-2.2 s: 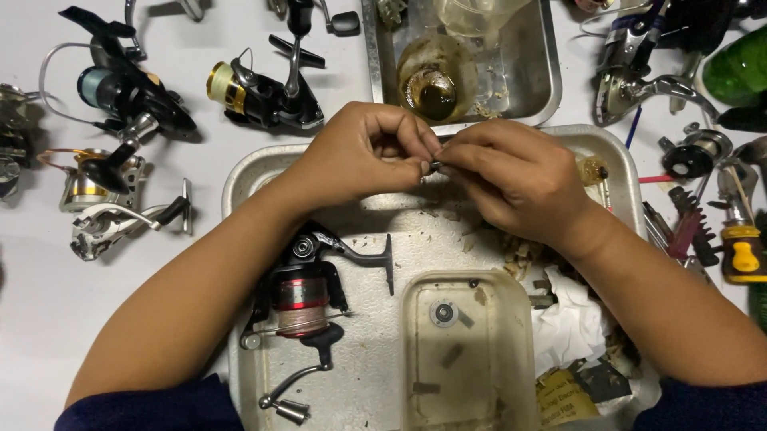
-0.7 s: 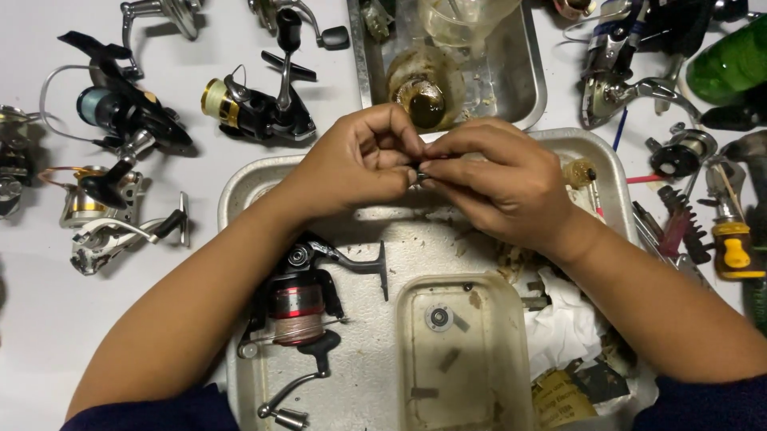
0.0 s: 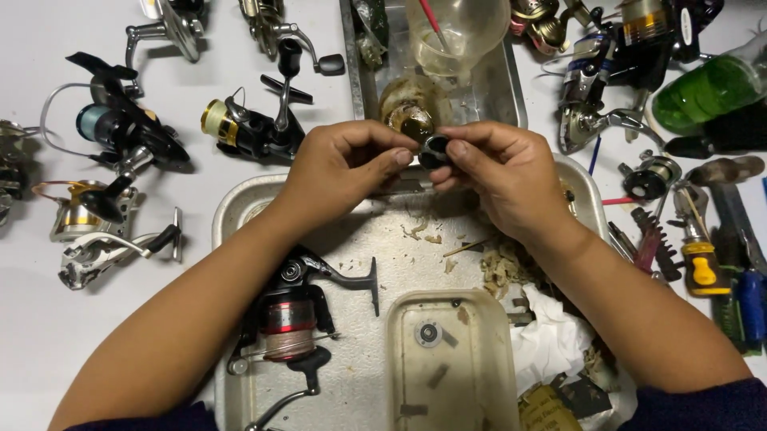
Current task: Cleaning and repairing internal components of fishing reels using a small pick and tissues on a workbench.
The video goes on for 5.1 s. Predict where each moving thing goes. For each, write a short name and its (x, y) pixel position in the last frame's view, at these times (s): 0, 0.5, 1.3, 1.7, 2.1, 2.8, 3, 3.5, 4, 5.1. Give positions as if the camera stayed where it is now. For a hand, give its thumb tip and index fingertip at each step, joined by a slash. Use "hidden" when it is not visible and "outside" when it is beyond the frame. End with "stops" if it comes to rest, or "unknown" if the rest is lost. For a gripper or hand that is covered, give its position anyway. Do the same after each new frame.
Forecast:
small round black reel cap: (435, 151) (419, 160) (413, 150) (394, 137) (392, 137) (399, 147) (401, 144) (399, 147) (400, 144) (405, 151)
thin wooden pick: (477, 244) (477, 244) (477, 244) (477, 244) (477, 244) (473, 175) (463, 176) (471, 180) (496, 121) (490, 134)
left hand: (410, 156)/(415, 148) (406, 150)/(412, 149) (412, 171)/(420, 128) (395, 151)/(402, 122) (397, 153)/(396, 124) (406, 159)/(407, 125) (398, 171)/(400, 125) (407, 165)/(410, 128) (397, 156)/(405, 131) (408, 164)/(416, 137)
right hand: (455, 147)/(445, 130) (429, 171)/(426, 137) (426, 173)/(424, 141) (461, 130)/(454, 124) (473, 216)/(468, 209) (488, 186)/(476, 178) (473, 181)/(466, 169) (472, 168)/(464, 155) (483, 146)/(486, 130) (455, 143)/(487, 131)

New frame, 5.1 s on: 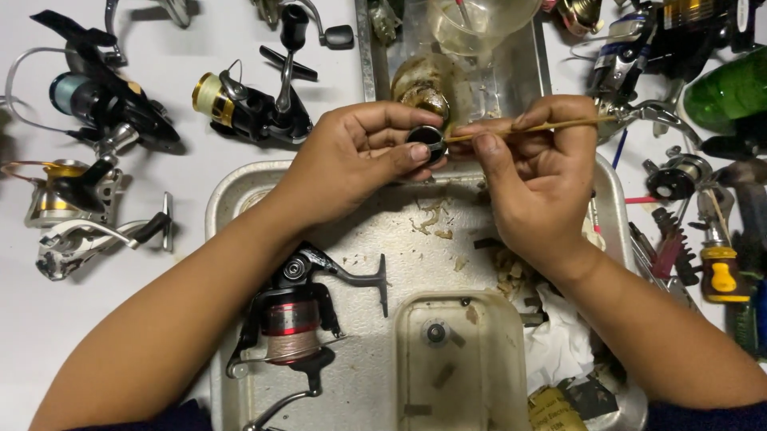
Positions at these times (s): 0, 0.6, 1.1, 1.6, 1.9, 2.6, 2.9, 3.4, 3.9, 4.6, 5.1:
thin wooden pick: (527, 129) (525, 131) (539, 152) (507, 178) (506, 175) (506, 181) (506, 176) (506, 183) (521, 172) (519, 179) (523, 179)
left hand: (428, 158)/(438, 126) (426, 159)/(438, 129) (434, 164)/(440, 133) (430, 162)/(431, 133) (429, 163)/(430, 135) (429, 170)/(433, 140) (429, 163)/(431, 136) (430, 173)/(433, 145) (435, 169)/(440, 141) stops
right hand: (484, 136)/(523, 125) (483, 137)/(521, 123) (493, 144)/(537, 141) (463, 165)/(493, 171) (467, 163)/(500, 171) (464, 169)/(500, 177) (466, 166)/(504, 176) (461, 168)/(499, 181) (478, 162)/(514, 165) (478, 168)/(510, 170) (481, 168)/(515, 171)

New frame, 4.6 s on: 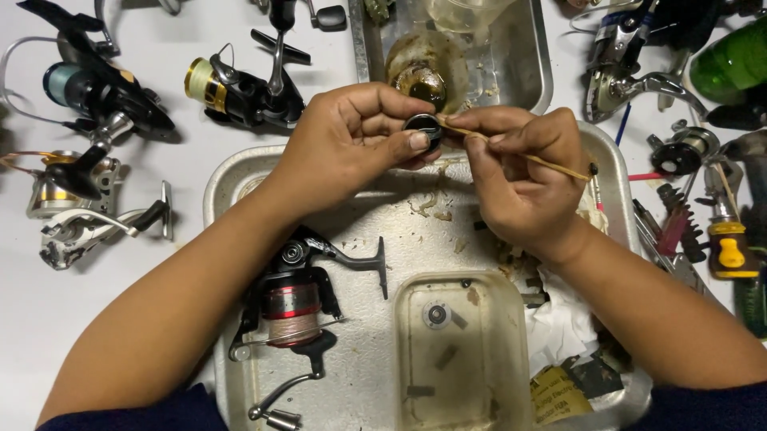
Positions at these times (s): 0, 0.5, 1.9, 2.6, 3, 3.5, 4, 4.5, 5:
thin wooden pick: (515, 152) (519, 152) (509, 146) (501, 149) (507, 146) (503, 154) (500, 160) (493, 162) (496, 150)
right hand: (473, 143)/(506, 143) (476, 143)/(510, 144) (466, 143)/(491, 144) (460, 146)/(484, 147) (464, 143)/(492, 143) (462, 154)/(491, 153) (456, 159)/(486, 160) (449, 160)/(476, 162) (453, 148)/(479, 149)

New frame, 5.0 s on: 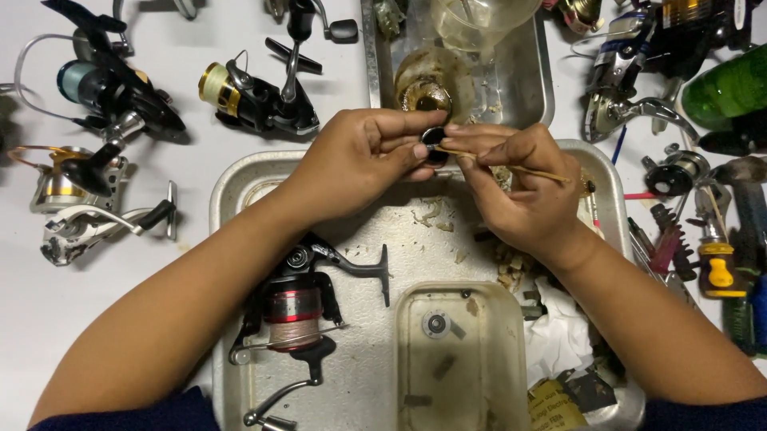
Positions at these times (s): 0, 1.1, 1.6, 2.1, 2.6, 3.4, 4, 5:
thin wooden pick: (502, 164) (504, 163) (504, 169) (500, 175) (513, 162) (520, 166) (518, 170) (510, 175)
right hand: (460, 160)/(486, 162) (462, 160)/(487, 163) (462, 165)/(488, 170) (455, 170)/(481, 175) (471, 162)/(498, 162) (473, 162)/(506, 163) (470, 163)/(503, 167) (469, 173)/(499, 175)

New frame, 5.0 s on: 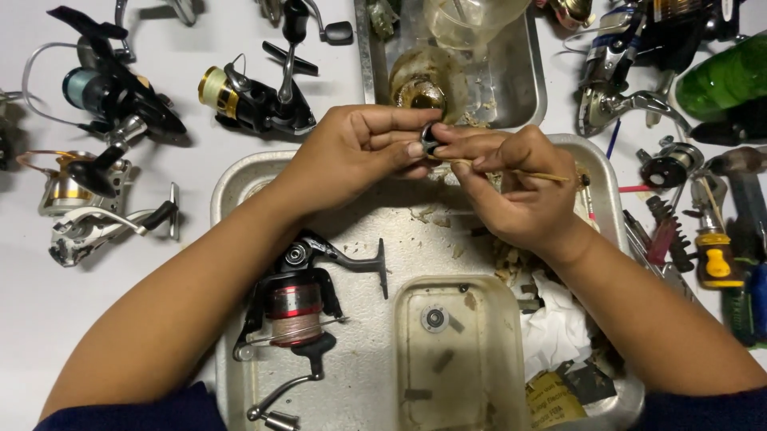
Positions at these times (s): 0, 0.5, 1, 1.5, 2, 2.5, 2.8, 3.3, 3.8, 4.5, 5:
small round black reel cap: (430, 141) (416, 130) (407, 127) (463, 157) (555, 193) (561, 188) (554, 195) (559, 164) (544, 136) (499, 121) hidden
thin wooden pick: (501, 169) (576, 122) (530, 183) (498, 226) stops
crumpled soiled tissue: hidden hidden (532, 208) (543, 216) (592, 189) (561, 206) (542, 208) (557, 182) (547, 165) (520, 155) (494, 201)
left hand: (420, 154)/(438, 114) (414, 154)/(428, 103) (404, 141)/(422, 95) (454, 176)/(476, 110) (542, 211)/(565, 152) (553, 189)/(558, 154) (554, 190)/(560, 178) (579, 198)/(581, 151) (563, 166)/(567, 124) (493, 132)/(499, 106) (503, 180)/(535, 59)
right hand: (458, 167)/(487, 169) (533, 126)/(552, 101) (542, 235)/(537, 214) (582, 236)/(581, 234) (611, 196)/(617, 178) (579, 182)/(592, 166) (555, 205)/(557, 150) (581, 148)/(561, 165) (583, 119)/(559, 145) (541, 142)/(545, 124) (503, 180)/(496, 142)

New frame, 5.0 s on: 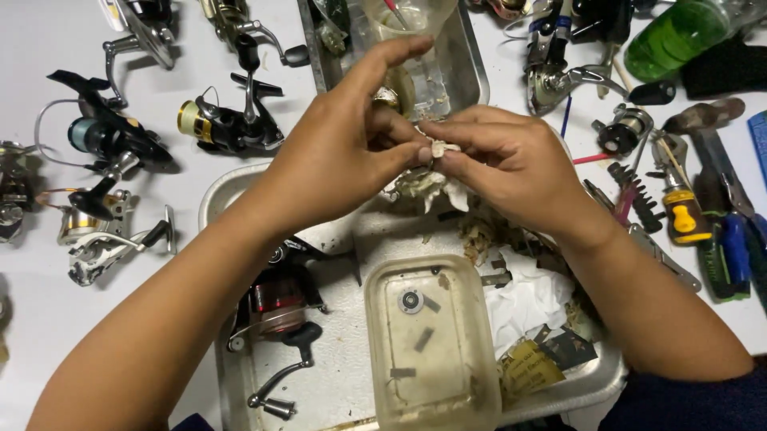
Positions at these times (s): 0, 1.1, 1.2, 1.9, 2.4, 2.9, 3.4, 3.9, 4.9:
small round black reel cap: hidden hidden hidden (460, 106) (459, 113) (448, 124) (459, 136) (479, 107) hidden
crumpled soiled tissue: (429, 177) (443, 178) (442, 166) (446, 148) (385, 140) (407, 134) (445, 117) (388, 97) (380, 70)
left hand: (429, 157)/(432, 48) (430, 176)/(422, 190) (431, 163)/(429, 170) (460, 183)/(445, 73) (366, 138)/(368, 157) (394, 152)/(414, 117) (431, 137)/(442, 127) (390, 103)/(367, 119) (367, 100)/(367, 89)
right hand: (437, 158)/(424, 126) (438, 152)/(446, 161) (439, 142)/(442, 149) (462, 117)/(459, 102) (479, 119)/(460, 113) (465, 131)/(455, 121) (463, 139)/(457, 127) (489, 114)/(491, 106) (455, 84)/(436, 81)

